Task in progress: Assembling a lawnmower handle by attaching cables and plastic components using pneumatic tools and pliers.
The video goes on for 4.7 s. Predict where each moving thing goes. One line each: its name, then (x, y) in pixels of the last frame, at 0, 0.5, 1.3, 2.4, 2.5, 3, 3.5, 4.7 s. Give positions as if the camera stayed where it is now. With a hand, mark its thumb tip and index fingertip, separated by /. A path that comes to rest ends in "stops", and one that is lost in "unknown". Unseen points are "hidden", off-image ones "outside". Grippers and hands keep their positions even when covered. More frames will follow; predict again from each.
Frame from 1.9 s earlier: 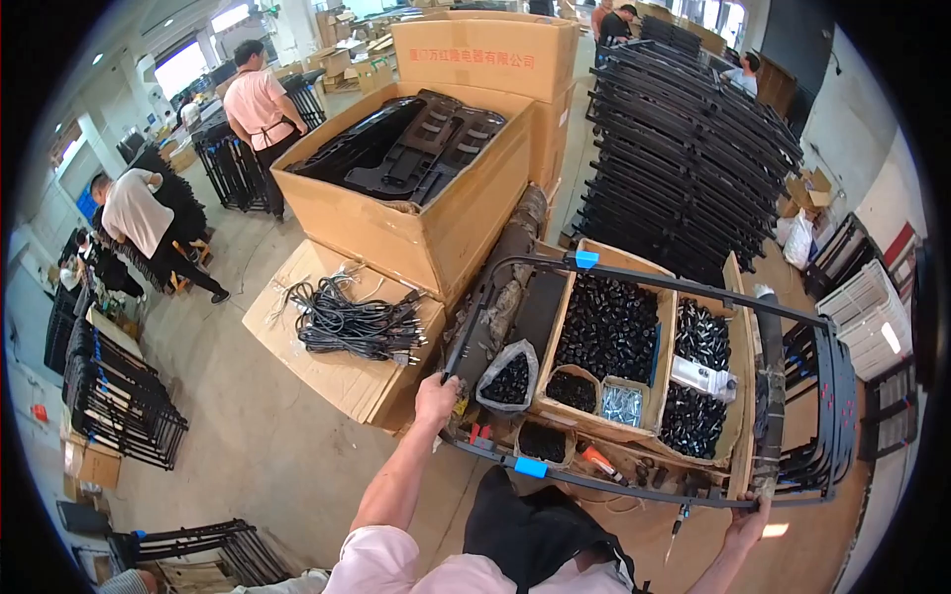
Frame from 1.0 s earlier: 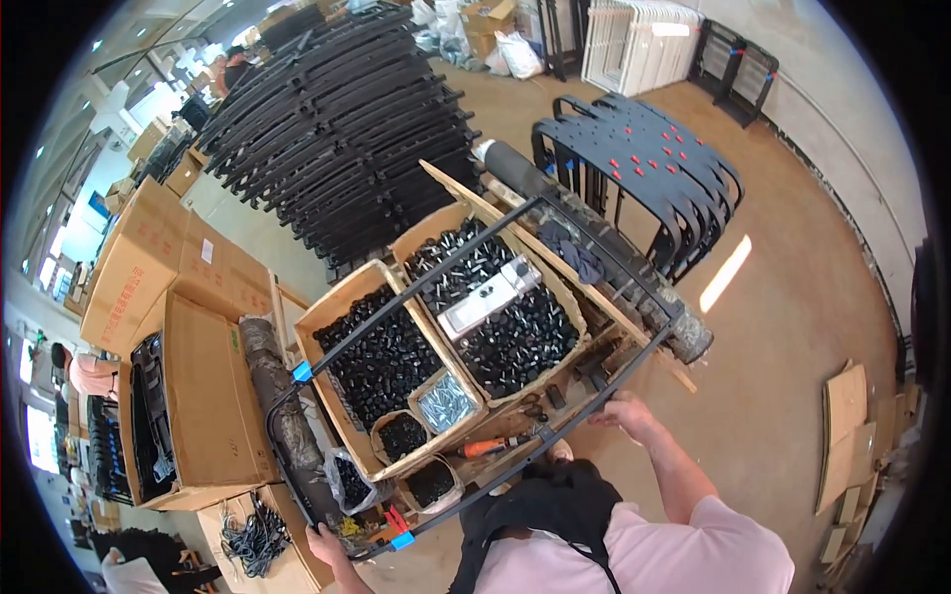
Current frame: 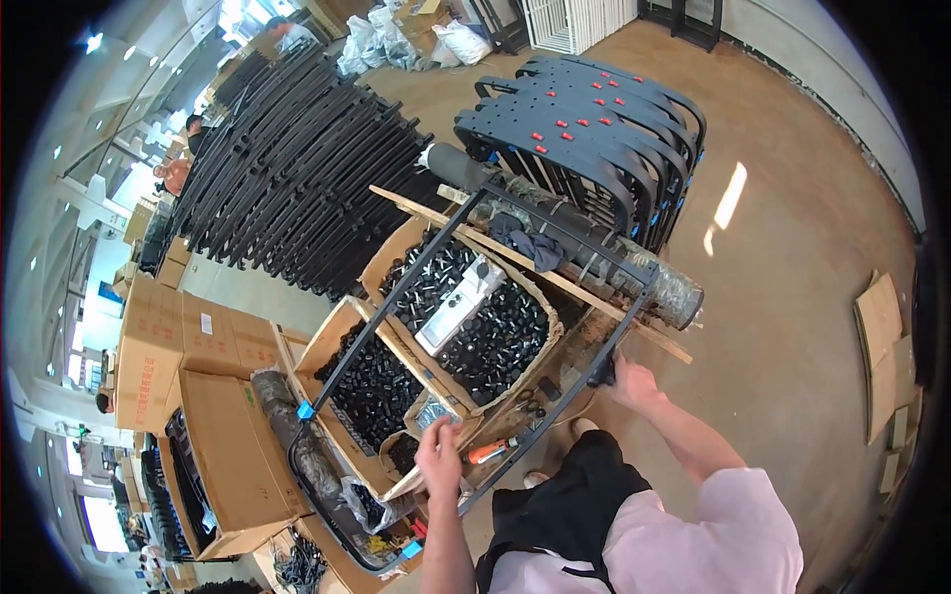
pneumatic drill with air hose: (605, 371) (683, 322) (678, 269) (690, 267) (684, 261) (481, 152) (471, 146) (475, 146)
left hand: (444, 428)/(447, 420) (649, 272)/(657, 272) (673, 236)/(681, 250) (696, 244)/(700, 253) (691, 239)/(695, 247) (463, 130)/(475, 138) (454, 127)/(467, 132) (451, 125)/(463, 130)
right hand: (609, 388)/(619, 368) (691, 345)/(704, 349) (675, 284)/(690, 302) (682, 298)/(687, 299) (677, 289)/(683, 289) (479, 167)/(499, 173) (466, 158)/(485, 160) (473, 164)/(474, 164)

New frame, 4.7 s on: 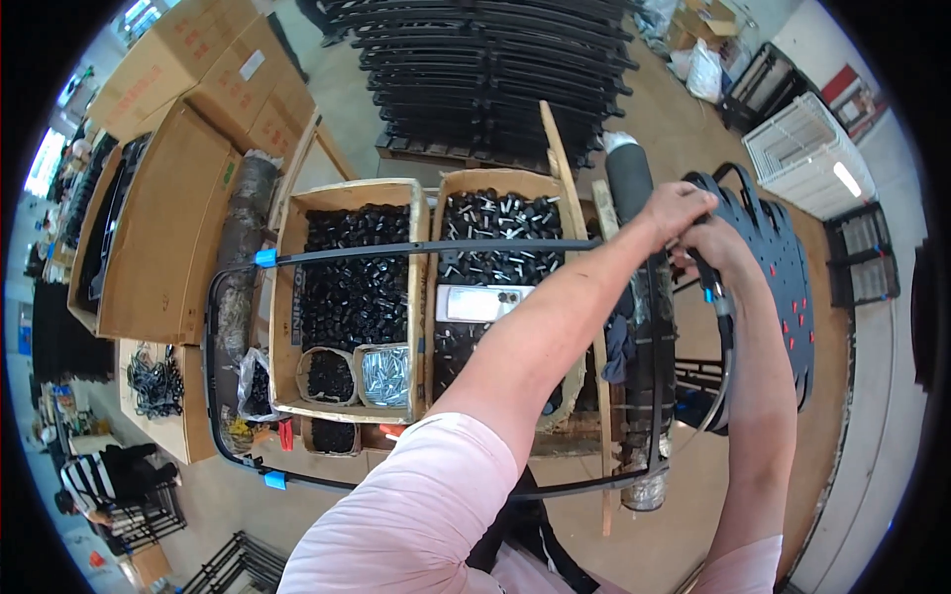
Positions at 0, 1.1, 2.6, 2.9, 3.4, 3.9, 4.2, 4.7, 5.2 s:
pneumatic drill with air hose: (698, 230) (447, 206) (460, 208) (468, 271) (455, 530) (451, 534) (445, 533) (443, 533) (457, 530)
left hand: (716, 198)/(712, 211) (445, 171)/(458, 185) (454, 174)/(480, 181) (471, 250)/(490, 255) (460, 531)/(473, 520) (455, 534)/(465, 522) (450, 534)/(462, 522) (445, 538)/(456, 524) (456, 542)/(466, 525)
right hand: (682, 244)/(682, 245) (433, 226)/(458, 243) (450, 241)/(456, 238) (457, 317)/(478, 326) (447, 550)/(473, 551) (441, 555)/(465, 540) (432, 549)/(460, 534) (436, 548)/(462, 531) (452, 546)/(467, 523)

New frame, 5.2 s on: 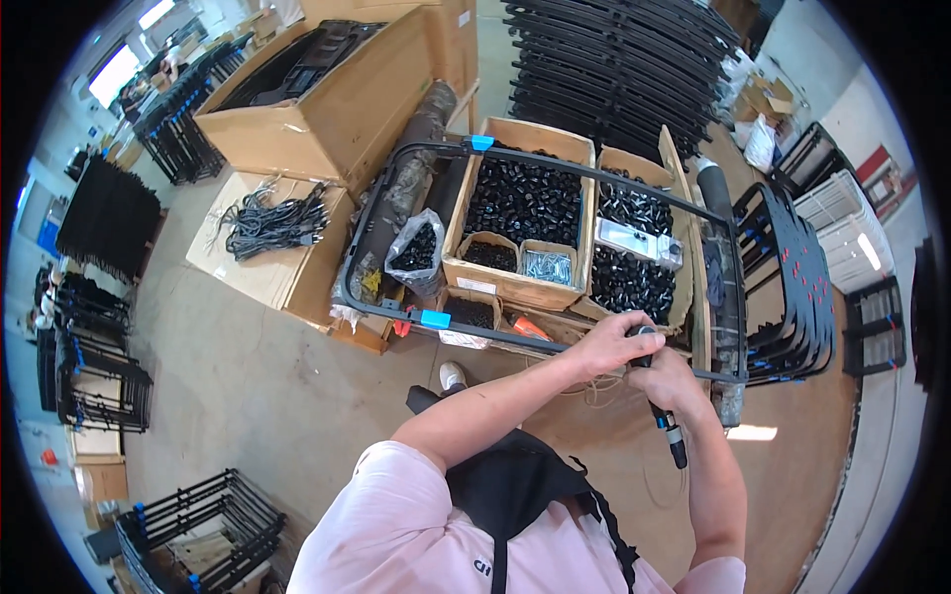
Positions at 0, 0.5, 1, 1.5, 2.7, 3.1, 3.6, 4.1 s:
pneumatic drill with air hose: (643, 353) (622, 308) (473, 229) (472, 224) (477, 215) (473, 218) (471, 223) (486, 224)
left hand: (662, 339)/(655, 343) (623, 266)/(615, 266) (473, 197)/(465, 220) (468, 192)/(461, 215) (476, 186)/(457, 201) (477, 189)/(454, 204) (477, 198)/(453, 209) (492, 200)/(469, 212)
right hand: (632, 378)/(635, 368) (615, 327)/(628, 282) (477, 246)/(482, 207) (475, 236)/(481, 203) (479, 230)/(480, 201) (477, 231)/(477, 209) (474, 237)/(475, 213) (489, 245)/(500, 213)

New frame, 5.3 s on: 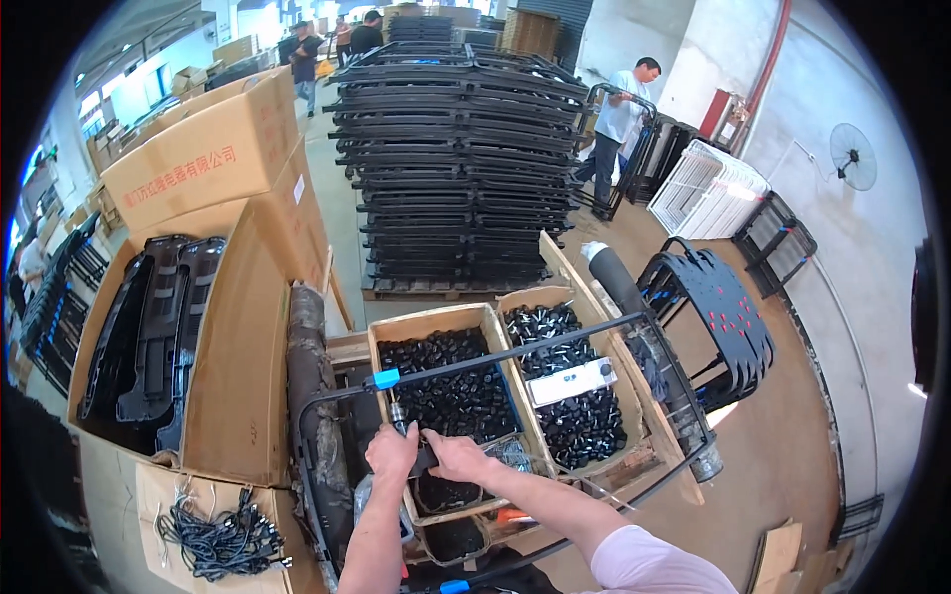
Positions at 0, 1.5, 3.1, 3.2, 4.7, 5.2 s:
pneumatic drill with air hose: (419, 453) (426, 453) outside outside outside outside
left hand: (414, 426)/(388, 436) (422, 429)/(400, 439) outside outside (450, 592)/(447, 592) (459, 590)/(454, 587)
right hand: (432, 472)/(429, 433) (442, 470)/(429, 443) outside outside outside outside

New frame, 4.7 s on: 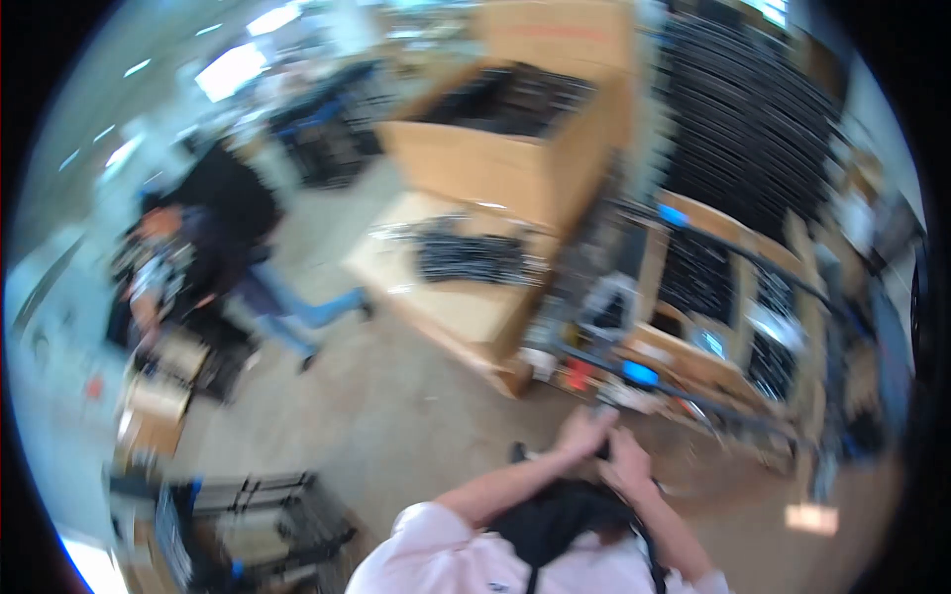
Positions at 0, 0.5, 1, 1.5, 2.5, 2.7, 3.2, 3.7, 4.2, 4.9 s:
pneumatic drill with air hose: (605, 438) (618, 435) (597, 463) (603, 459) (599, 445) (600, 450) (599, 467) (686, 480) (738, 458) hidden
left hand: (616, 412)/(602, 422) (624, 414)/(612, 421) (611, 431)/(601, 445) (622, 428)/(611, 443) (623, 416)/(605, 424) (623, 422)/(609, 432) (617, 439)/(608, 449) (688, 454)/(681, 452) (737, 378)/(737, 373) (784, 343)/(782, 346)
right hand: (602, 461)/(613, 432) (608, 463)/(619, 436) (598, 483)/(614, 454) (608, 480)/(629, 448) (609, 470)/(623, 446) (608, 474)/(623, 451) (608, 485)/(622, 459) (692, 494)/(710, 478) (750, 464)/(767, 454) (742, 395)/(738, 392)

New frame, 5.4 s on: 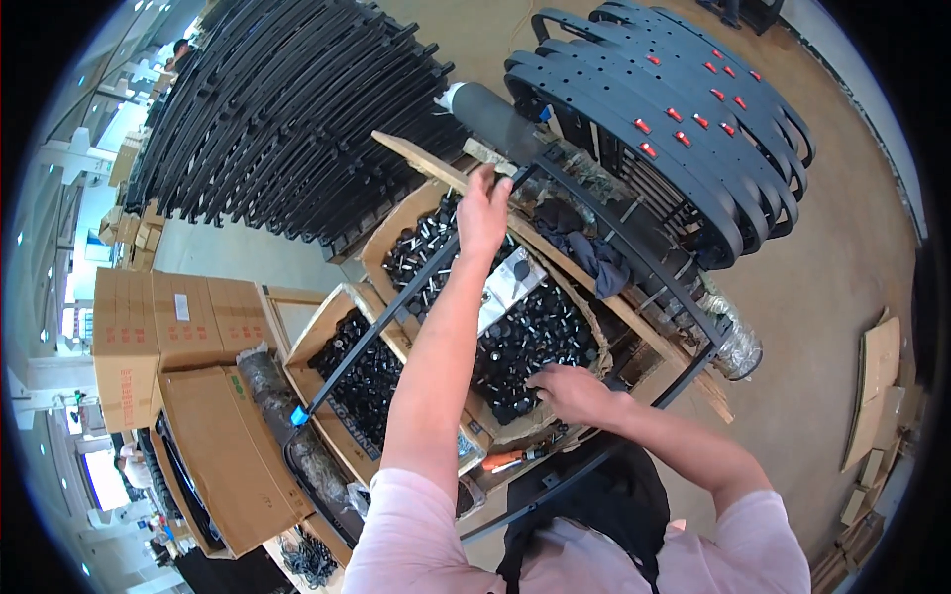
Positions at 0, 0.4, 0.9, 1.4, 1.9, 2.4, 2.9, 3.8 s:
black-headed knob bolt: (490, 181) (527, 161) stops
black-headed knob bolt: (535, 389) (623, 400) (699, 381) (728, 368) (723, 355) stops
left hand: (513, 182)/(505, 174) (530, 164)/(527, 151) (524, 164)/(534, 153) (528, 164)/(535, 150) (535, 160)/(538, 151) (539, 163)/(540, 152) (540, 163)/(539, 151) (534, 163)/(533, 152)
right hand: (544, 395)/(542, 387) (623, 413)/(623, 396) (695, 394)/(696, 376) (725, 378)/(730, 361) (716, 362)/(728, 350) (715, 367)/(727, 359) (717, 369)/(723, 354) (712, 363)/(737, 352)

